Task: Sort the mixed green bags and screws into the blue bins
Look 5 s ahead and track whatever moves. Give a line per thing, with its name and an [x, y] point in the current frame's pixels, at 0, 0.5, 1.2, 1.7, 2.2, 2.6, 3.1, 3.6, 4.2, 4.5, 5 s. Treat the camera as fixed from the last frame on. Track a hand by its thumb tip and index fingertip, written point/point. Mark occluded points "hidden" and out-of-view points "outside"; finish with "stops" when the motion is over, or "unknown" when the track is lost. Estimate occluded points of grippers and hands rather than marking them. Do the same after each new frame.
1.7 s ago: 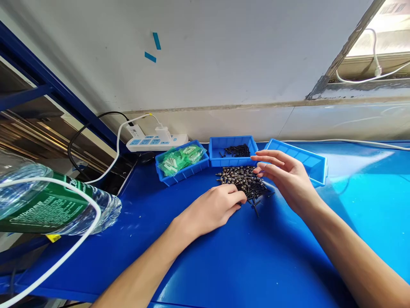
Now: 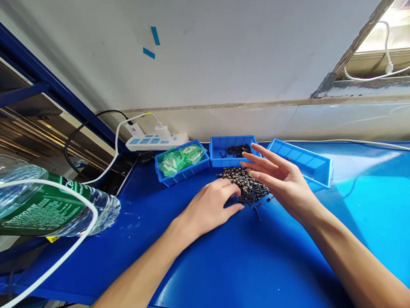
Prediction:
left hand: [240, 206]/[238, 199] [233, 189]/[234, 194] [238, 189]/[235, 183] [219, 188]/[221, 185] [244, 206]/[246, 200] [249, 208]/[249, 212] [233, 203]/[237, 198] [224, 197]/[227, 200] [227, 188]/[229, 193] [232, 183]/[240, 182] [238, 183]/[238, 188]
right hand: [251, 172]/[247, 148] [249, 173]/[245, 166] [241, 190]/[238, 188] [249, 169]/[245, 156] [279, 200]/[269, 199] [270, 199]/[258, 201] [257, 188]/[257, 186] [262, 187]/[256, 183] [259, 196]/[257, 196] [252, 182]/[250, 186] [241, 193]/[241, 184]

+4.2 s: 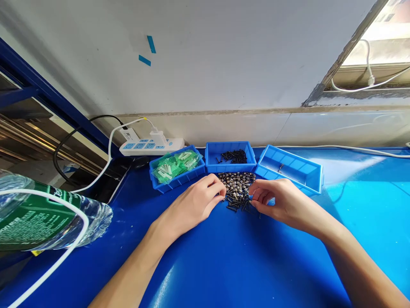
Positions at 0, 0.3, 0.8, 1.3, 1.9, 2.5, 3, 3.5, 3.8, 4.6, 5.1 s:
left hand: [222, 195]/[224, 200] [227, 190]/[235, 189] [233, 190]/[233, 196] [230, 200]/[226, 205] [248, 240]/[237, 221] [236, 212]/[235, 215] [230, 199]/[231, 204] [233, 195]/[225, 191] [241, 199]/[228, 194] [226, 208]/[225, 212] [229, 194]/[229, 193]
right hand: [254, 203]/[251, 203] [246, 190]/[245, 193] [236, 201]/[236, 192] [245, 184]/[242, 175] [266, 218]/[253, 216] [250, 194]/[255, 192] [250, 170]/[249, 158] [240, 199]/[237, 195] [239, 202]/[235, 200] [256, 174]/[253, 158] [237, 202]/[233, 194]

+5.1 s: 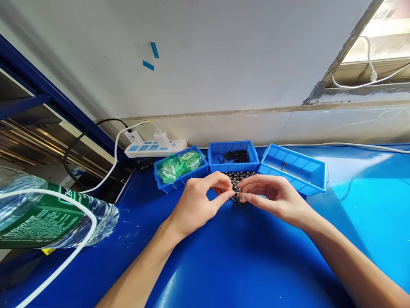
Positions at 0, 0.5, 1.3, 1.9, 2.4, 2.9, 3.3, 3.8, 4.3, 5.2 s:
left hand: [232, 192]/[232, 192] [233, 201]/[233, 201] [228, 201]/[227, 203] [233, 196]/[230, 186] [240, 200]/[233, 190] [226, 201]/[228, 204] [224, 197]/[225, 200] [230, 193]/[231, 194] [233, 196]/[235, 198] [231, 204]/[231, 207]
right hand: [241, 200]/[236, 192] [249, 179]/[244, 170] [255, 175]/[252, 162] [237, 198]/[233, 196] [242, 197]/[239, 195] [251, 175]/[247, 159] [252, 176]/[247, 164] [240, 190]/[236, 184] [238, 200]/[234, 192] [249, 176]/[246, 164]

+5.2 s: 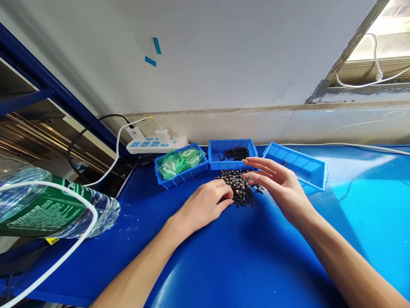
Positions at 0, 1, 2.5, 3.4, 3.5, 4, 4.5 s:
left hand: [230, 200]/[229, 203] [236, 191]/[232, 190] [223, 193]/[224, 197] [232, 182]/[233, 185] [233, 183]/[234, 187] [231, 195]/[231, 195] [229, 194]/[230, 198]
right hand: [247, 173]/[245, 161] [238, 189]/[236, 187] [251, 172]/[249, 162] [237, 191]/[235, 185] [237, 189]/[234, 185] [247, 171]/[245, 154] [253, 171]/[247, 154]

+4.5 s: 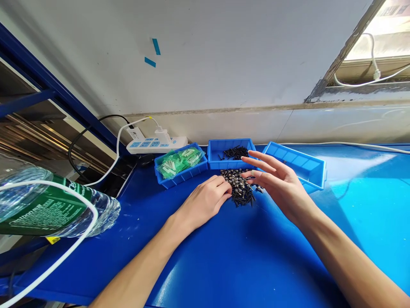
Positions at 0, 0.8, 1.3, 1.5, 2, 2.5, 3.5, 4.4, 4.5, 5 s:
left hand: [228, 193]/[229, 197] [236, 189]/[230, 186] [231, 201]/[231, 206] [229, 199]/[229, 203] [231, 189]/[228, 186] [234, 191]/[231, 189] [234, 201]/[235, 202] [232, 200]/[232, 204] [230, 197]/[231, 202] [232, 189]/[232, 194]
right hand: [251, 170]/[246, 153] [236, 190]/[235, 187] [248, 173]/[249, 143] [251, 172]/[247, 150] [235, 189]/[233, 188] [237, 193]/[235, 189] [248, 174]/[243, 161] [250, 172]/[244, 164] [250, 172]/[243, 165] [233, 192]/[234, 189]

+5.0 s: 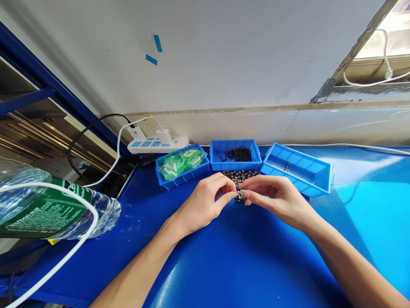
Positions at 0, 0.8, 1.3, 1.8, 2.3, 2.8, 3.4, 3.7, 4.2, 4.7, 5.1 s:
small black screw: hidden hidden hidden [233, 185] [236, 193] hidden hidden hidden hidden hidden hidden
left hand: [236, 193]/[236, 197] [246, 209]/[245, 213] [236, 199]/[237, 202] [232, 186]/[235, 187] [232, 197]/[235, 181] [235, 198]/[234, 197] [236, 196]/[237, 196] [237, 196]/[240, 199] [239, 193]/[240, 192] [231, 200]/[235, 197] [229, 198]/[230, 200]
right hand: [237, 197]/[238, 192] [260, 170]/[260, 146] [251, 181]/[247, 176] [247, 183]/[244, 179] [239, 197]/[233, 198] [252, 177]/[248, 158] [247, 181]/[243, 174] [249, 179]/[245, 172] [241, 197]/[240, 194] [281, 155]/[288, 153] [271, 163]/[276, 156]

